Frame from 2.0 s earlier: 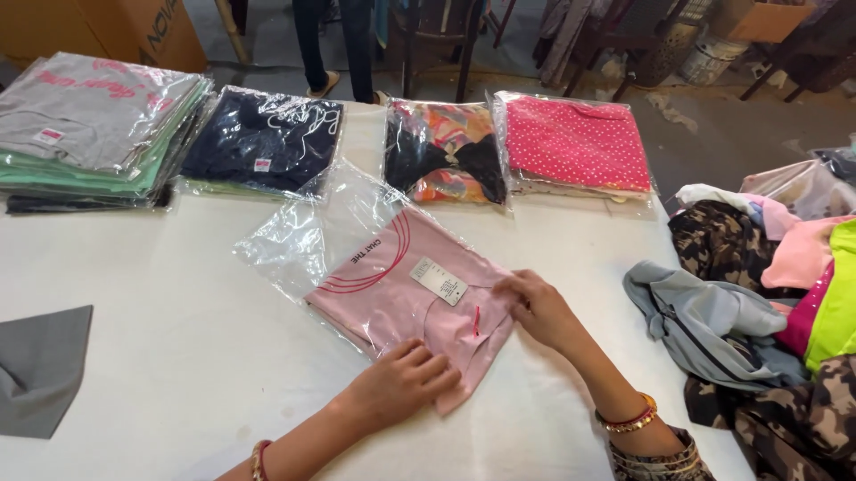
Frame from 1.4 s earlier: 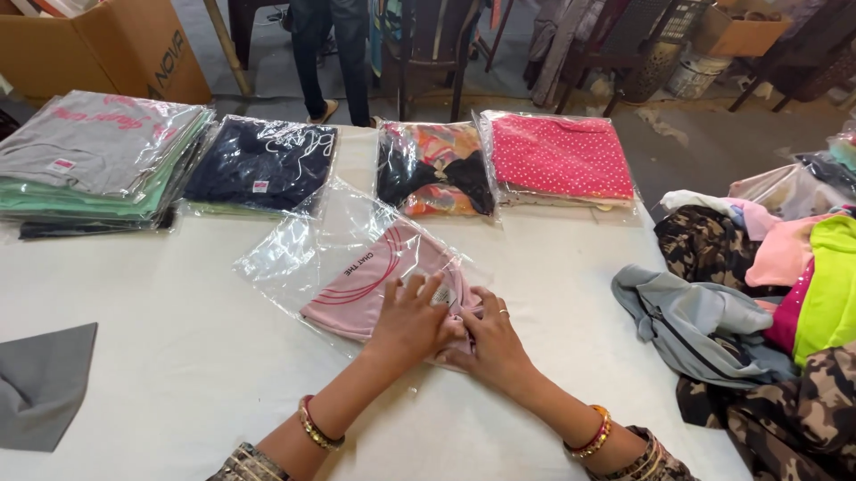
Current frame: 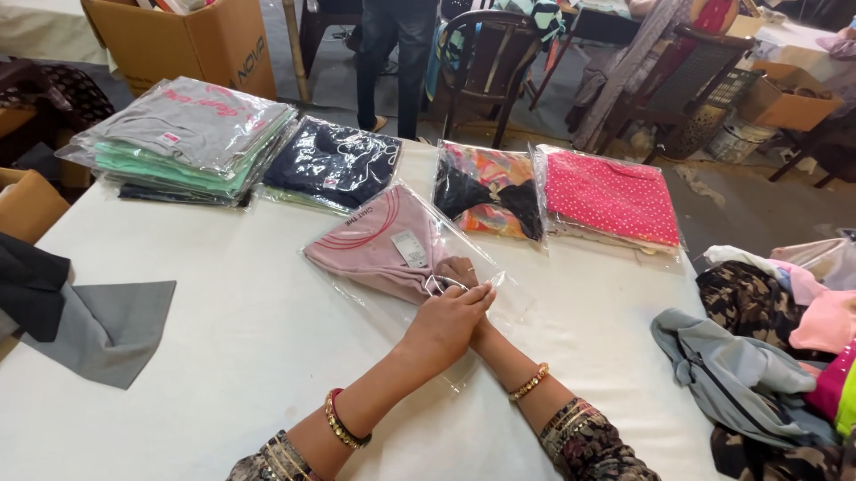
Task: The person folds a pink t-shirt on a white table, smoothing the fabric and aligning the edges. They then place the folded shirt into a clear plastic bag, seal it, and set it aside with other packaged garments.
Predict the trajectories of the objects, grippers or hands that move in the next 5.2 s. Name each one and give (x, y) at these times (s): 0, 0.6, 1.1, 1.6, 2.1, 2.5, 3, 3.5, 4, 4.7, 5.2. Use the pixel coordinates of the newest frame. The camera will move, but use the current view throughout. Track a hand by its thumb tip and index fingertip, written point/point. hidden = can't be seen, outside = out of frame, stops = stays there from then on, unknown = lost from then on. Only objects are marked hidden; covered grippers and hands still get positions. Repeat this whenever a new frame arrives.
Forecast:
pink t-shirt: (388, 250) (406, 262) (408, 269) (415, 271) (395, 307) (401, 301) (409, 303) (403, 302) (409, 308) (402, 299) (403, 294)
clear plastic bag: (408, 271) (417, 275) (417, 280) (425, 283) (400, 330) (407, 323) (414, 322) (407, 323) (412, 326) (410, 319) (408, 310)
left hand: (464, 323)/(491, 289) (460, 330)/(490, 283) (475, 358)/(495, 318) (381, 323)/(389, 297) (350, 297)/(349, 276) (382, 327)/(371, 279) (347, 285)/(342, 265) (345, 283)/(345, 267) (384, 360)/(377, 298) (361, 396)/(345, 332) (341, 385)/(346, 358)
right hand: (436, 298)/(442, 290) (467, 288)/(461, 261) (474, 297)/(463, 273) (445, 316)/(429, 295) (395, 371)/(382, 340) (413, 338)/(425, 288) (364, 366)/(355, 318) (383, 344)/(382, 293) (459, 411)/(461, 358) (499, 352)/(493, 323) (501, 353)/(497, 336)

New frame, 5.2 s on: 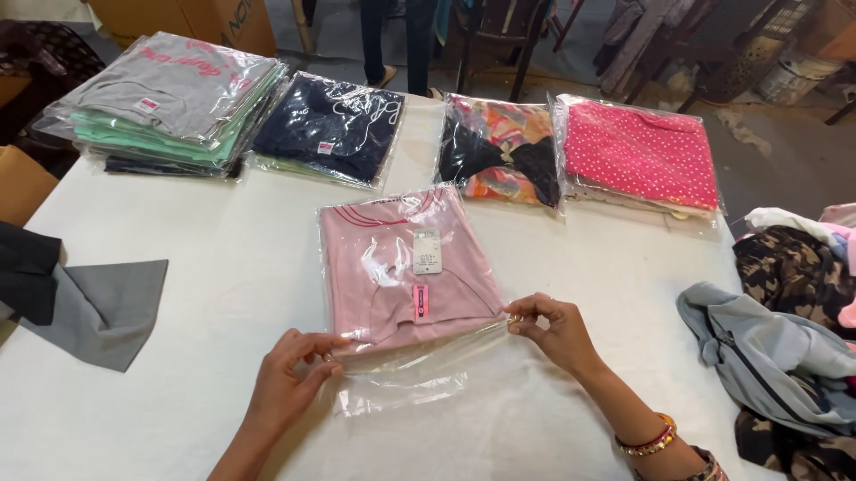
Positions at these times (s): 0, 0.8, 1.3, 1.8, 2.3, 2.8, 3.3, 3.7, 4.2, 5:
pink t-shirt: (405, 271) (405, 288) (408, 278) (417, 273) (413, 287) (414, 282) (414, 287) (413, 282) (414, 275) (408, 281)
left hand: (342, 367)/(346, 340) (330, 364)/(330, 356) (340, 338)/(336, 326) (333, 346)/(347, 312) (328, 362)/(343, 355) (421, 334)/(414, 277) (421, 347)/(414, 288) (381, 383)/(413, 315) (349, 352)/(328, 293) (339, 331)/(322, 291)
right hand: (509, 331)/(505, 313) (502, 338)/(508, 339) (494, 321)/(494, 316) (517, 315)/(511, 307) (502, 340)/(503, 339) (427, 366)/(423, 296) (430, 373)/(426, 305) (467, 371)/(434, 320) (492, 340)/(496, 294) (474, 345)/(474, 301)

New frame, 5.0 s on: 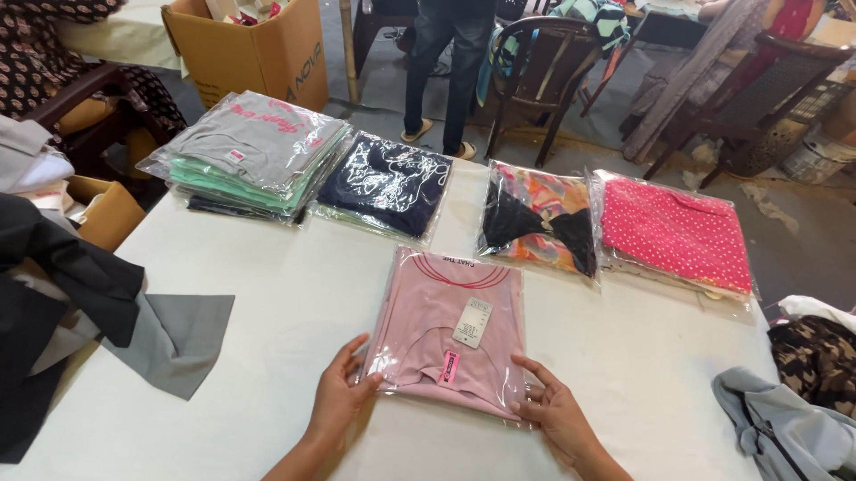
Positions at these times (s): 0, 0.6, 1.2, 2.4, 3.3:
pink t-shirt: (449, 333) (445, 334) (446, 332) (259, 135) (257, 133)
clear plastic bag: (449, 334) (445, 335) (446, 334) (259, 135) (257, 133)
left hand: (380, 377)/(365, 334) (378, 384)/(339, 362) (369, 353)/(359, 314) (182, 146)/(170, 136) (180, 151)/(180, 152)
right hand: (511, 406)/(512, 360) (509, 413)/(507, 367) (518, 408)/(501, 355) (295, 180)/(308, 152) (295, 183)/(314, 160)

